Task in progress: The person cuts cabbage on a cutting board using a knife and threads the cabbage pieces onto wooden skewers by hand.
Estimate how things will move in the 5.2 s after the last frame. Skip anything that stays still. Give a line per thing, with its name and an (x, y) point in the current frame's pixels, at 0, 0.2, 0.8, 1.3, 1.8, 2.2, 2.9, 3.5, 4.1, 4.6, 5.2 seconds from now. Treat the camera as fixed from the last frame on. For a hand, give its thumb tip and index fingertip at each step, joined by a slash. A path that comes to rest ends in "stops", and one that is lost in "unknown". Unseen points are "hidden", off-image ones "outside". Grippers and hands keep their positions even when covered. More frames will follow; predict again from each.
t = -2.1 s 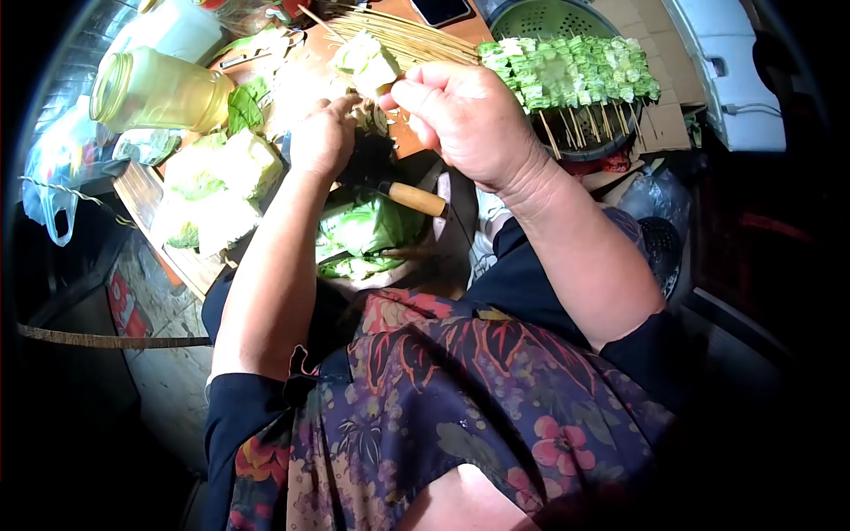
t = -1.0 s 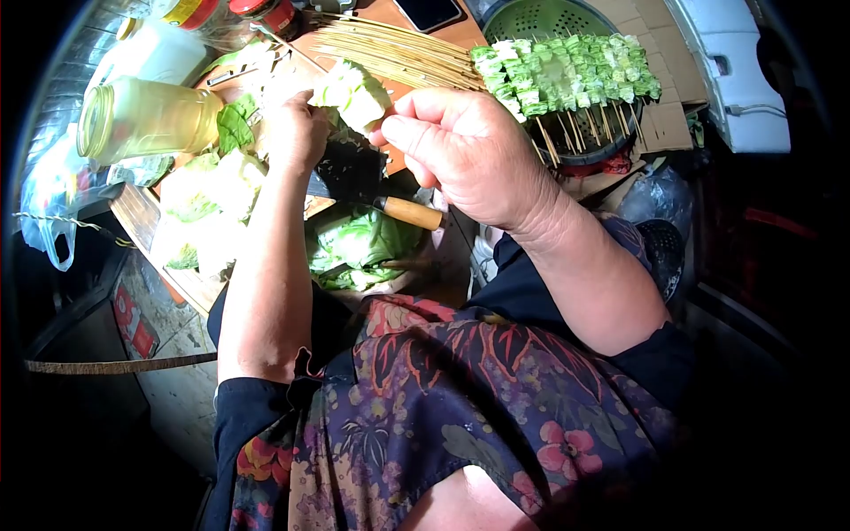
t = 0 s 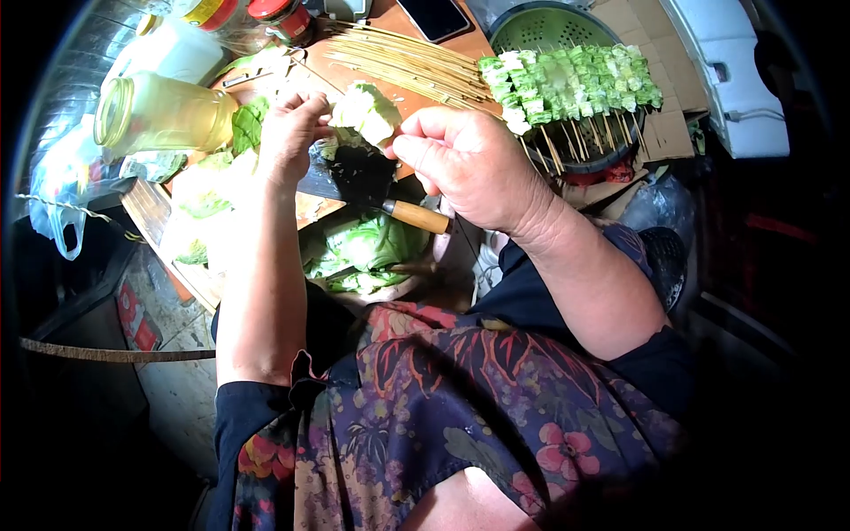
wooden skewer with cabbage pieces: (367, 112) (359, 126) (359, 142) (358, 138) (371, 118) (397, 78) (402, 66) (351, 132) (321, 174) (328, 144) (411, 102)
cabbage wedge: (244, 174) hidden hidden hidden hidden hidden hidden hidden hidden hidden (250, 194)
small cabbage piece: (316, 106) (299, 110) (283, 99) (284, 85) (344, 105) hidden hidden hidden hidden hidden hidden
small cabbage piece: hidden hidden hidden hidden hidden hidden (327, 105) (282, 118) (271, 155) (300, 130) hidden
left hand: (323, 94)/(323, 96) (301, 100)/(301, 100) (279, 99)/(277, 98) (280, 88)/(283, 73) (320, 110)/(349, 80) (297, 66)/(306, 47) (324, 99)/(323, 96) (292, 119)/(288, 117) (260, 155)/(269, 135) (271, 133)/(279, 115) (235, 182)/(221, 160)
right hand: (399, 146)/(401, 164) (390, 157)/(386, 169) (396, 173)/(401, 182) (389, 166)/(390, 176) (401, 149)/(405, 166) (424, 118)/(427, 139) (441, 112)/(443, 140) (394, 171)/(398, 175) (359, 208)/(365, 213) (371, 177)/(373, 177) (444, 130)/(444, 121)

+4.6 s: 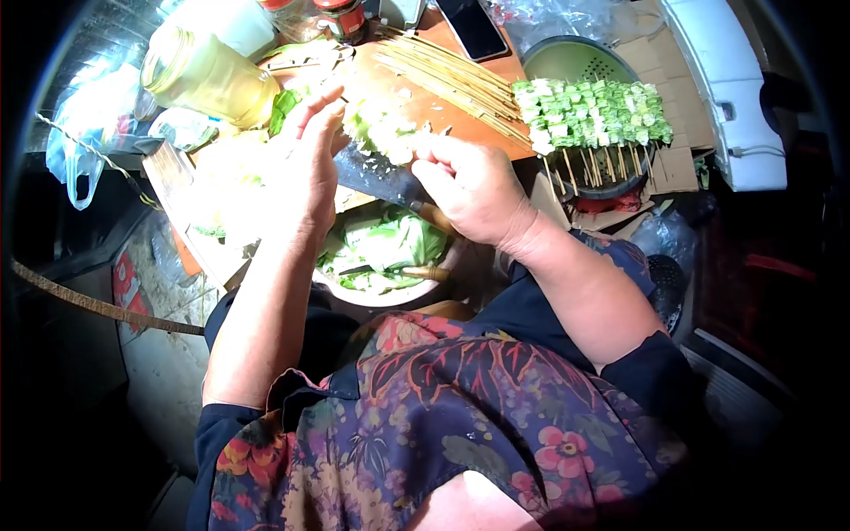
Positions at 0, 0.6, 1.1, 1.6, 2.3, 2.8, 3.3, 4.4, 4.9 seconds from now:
wooden skewer with cabbage pieces: (384, 130) (449, 112) (455, 118) stops
cleaver with wooden handle: (384, 179) (384, 179) (380, 173) (404, 177) (364, 174) (372, 178) (359, 166) (402, 116) (388, 143)
cabbage wedge: hidden (290, 169) (289, 164) (305, 157) (348, 169) (353, 166) (355, 166) (361, 119) (363, 120)
left hand: (334, 108)/(339, 96) (273, 156)/(262, 134) (288, 163)/(258, 148) (300, 156)/(278, 148) (342, 158)/(331, 147) (341, 159)/(332, 148) (344, 161)/(331, 151) (363, 154)/(360, 139) (364, 143)/(361, 124)
right hand: (422, 164)/(421, 166) (477, 142)/(477, 134) (430, 216)/(426, 196) (454, 232)/(456, 198) (415, 240)/(419, 215) (426, 238)/(427, 231) (398, 214)/(403, 209) (427, 187)/(433, 180) (433, 207)/(437, 191)

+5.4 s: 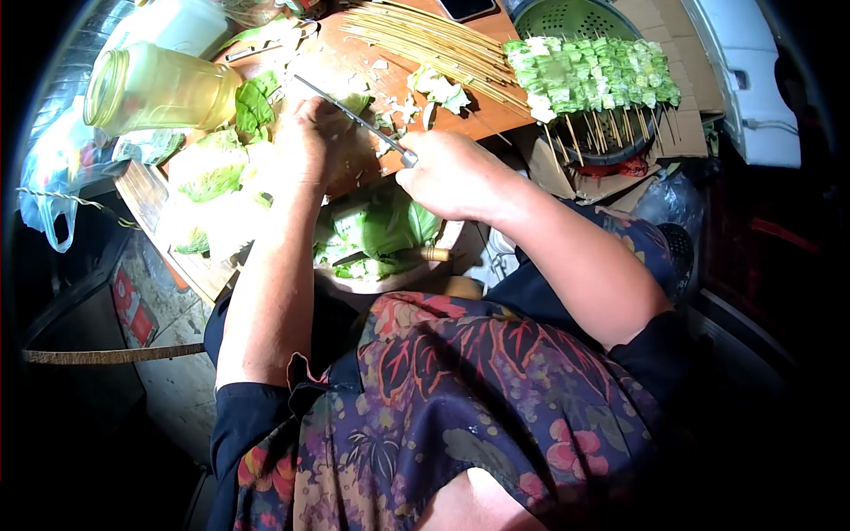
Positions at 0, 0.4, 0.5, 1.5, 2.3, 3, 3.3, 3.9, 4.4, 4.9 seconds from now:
wooden skewer with cabbage pieces: (438, 88) (438, 88) (438, 88) (438, 88) (438, 88) (438, 88) (438, 88) (438, 88) (444, 84) (389, 113)
cleaver with wooden handle: (353, 117) (348, 117) (346, 115) (342, 133) (341, 141) (387, 241) (397, 233) stops
cabbage wedge: (333, 100) (333, 107) (331, 108) (322, 119) (312, 129) (290, 191) stops
cabbage slice: hidden hidden hidden hidden hidden (231, 165) (251, 187) (301, 169) (285, 145) (257, 129)
left hand: (347, 120)/(338, 106) (316, 124)/(320, 115) (314, 125)/(319, 115) (320, 128)/(317, 122) (328, 158)/(316, 144) (218, 188)/(223, 146) (259, 215)/(239, 158) (315, 174)/(305, 138) (292, 152)/(285, 132) (264, 140)/(251, 121)
right hand: (406, 177)/(410, 165) (401, 173)/(400, 162) (401, 175)/(401, 164) (406, 193)/(411, 185) (403, 193)/(399, 180) (462, 258)/(447, 240) (456, 245)/(448, 234) (395, 171)/(384, 151) (477, 123)/(488, 112) (428, 170)/(434, 166)

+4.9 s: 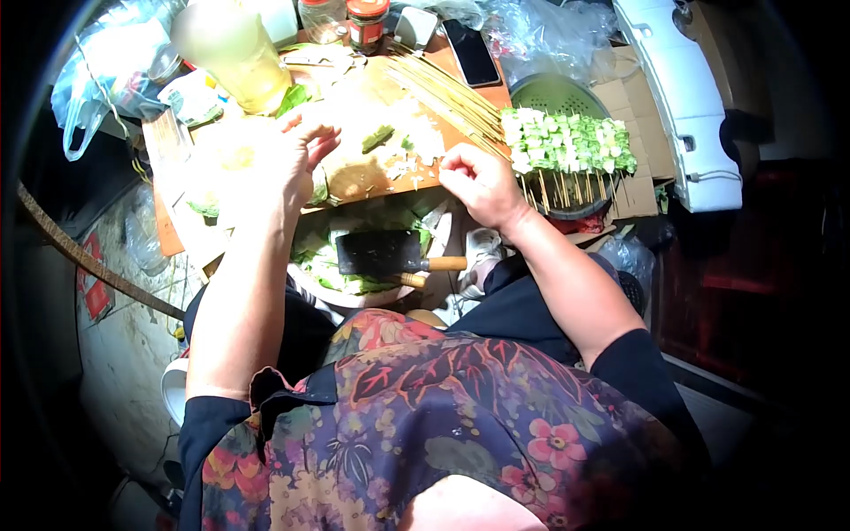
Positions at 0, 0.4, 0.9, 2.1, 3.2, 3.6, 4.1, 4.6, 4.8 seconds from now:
wooden skewer with cabbage pieces: (420, 135) (391, 162) (379, 166) (360, 160) (432, 107) (439, 101) (427, 104) (420, 108) (417, 108)
cabbage slice: (316, 117) (303, 107) (301, 102) (323, 123) hidden hidden hidden hidden hidden
left hand: (324, 124)/(309, 110) (307, 116)/(300, 102) (311, 114)/(288, 98) (287, 109)/(312, 104) (338, 95)/(332, 100) (367, 124)/(350, 134) (353, 123)/(345, 128) (347, 138)/(344, 134) (355, 128)/(343, 112)
right hand: (443, 178)/(447, 177) (424, 204)/(425, 199) (411, 205)/(412, 202) (389, 202)/(392, 203) (451, 149)/(441, 159) (460, 147)/(456, 165) (451, 147)/(443, 158) (446, 149)/(440, 164) (444, 150)/(438, 165)

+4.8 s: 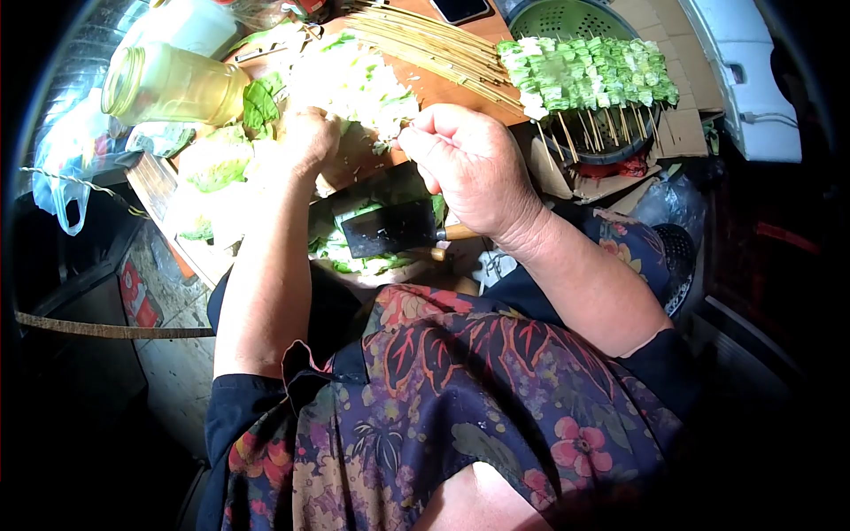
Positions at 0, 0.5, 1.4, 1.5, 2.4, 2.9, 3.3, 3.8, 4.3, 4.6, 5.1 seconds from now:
wooden skewer with cabbage pieces: (364, 84) (358, 132) (326, 164) (326, 157) (303, 167) (317, 174) (327, 167) (326, 186) (278, 262) (312, 308) (297, 320)
small knife with wooden handle: (413, 252) (413, 252) (413, 252) (413, 252) (413, 252) (413, 252) (413, 252) (413, 252) (413, 252) (400, 252) (390, 281)
cabbage slice: (307, 98) (303, 108) (256, 118) (274, 114) hidden hidden hidden hidden hidden hidden hidden
left hand: (330, 106)/(314, 92) (294, 111)/(297, 116) (259, 122)/(244, 104) (264, 123)/(254, 102) (224, 118)/(265, 92) (257, 121)/(291, 110) (269, 121)/(302, 111) (306, 188)/(312, 175) (266, 273)/(262, 245) (316, 321)/(302, 292) (303, 330)/(278, 305)
right hand: (406, 134)/(404, 153) (401, 173)/(407, 187) (371, 206)/(376, 216) (372, 201)/(379, 212) (354, 213)/(360, 220) (360, 218)/(368, 230) (365, 206)/(376, 219) (400, 225)/(397, 222) (453, 244)/(443, 230) (433, 256)/(428, 244) (431, 279)/(440, 292)

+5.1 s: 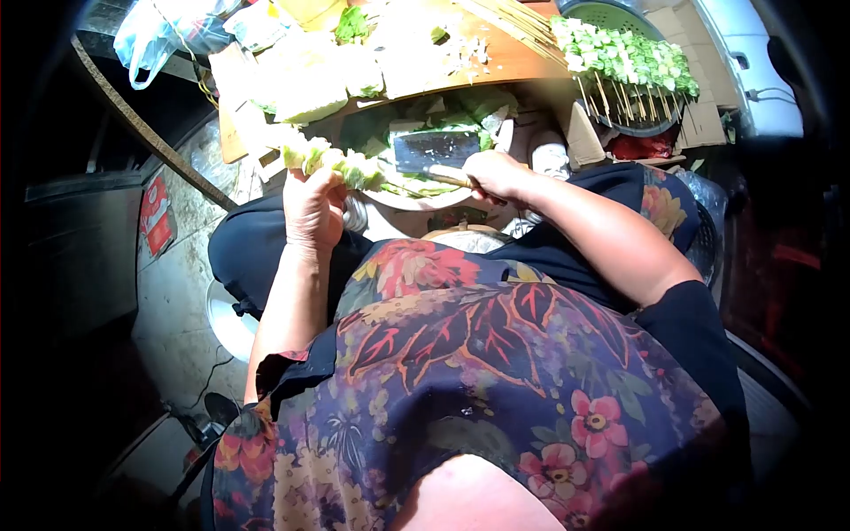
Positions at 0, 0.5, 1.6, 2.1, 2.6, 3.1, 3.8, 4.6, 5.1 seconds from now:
wooden skewer with cabbage pieces: (332, 162) (384, 165) (348, 163) (360, 165) (344, 154) (344, 155) (383, 159) (636, 51) (630, 58)
small knife with wooden handle: (429, 171) (413, 188) (429, 191) (419, 183) (446, 181) (456, 159) (449, 167) (443, 176) (443, 176)
left hand: (334, 171)/(321, 144) (396, 177)/(379, 151) (363, 175)/(352, 152) (373, 181)/(368, 157) (345, 164)/(331, 143) (349, 149)/(336, 140) (384, 136)/(375, 146) (434, 136)/(430, 129) unknown
right hand: (468, 179)/(475, 196) (434, 225)/(444, 205) (450, 220)/(455, 197) (440, 216)/(456, 200) (463, 208)/(474, 199) (468, 184)/(480, 183) (442, 194)/(439, 190) (644, 89)/(638, 93) (626, 98)/(624, 102)

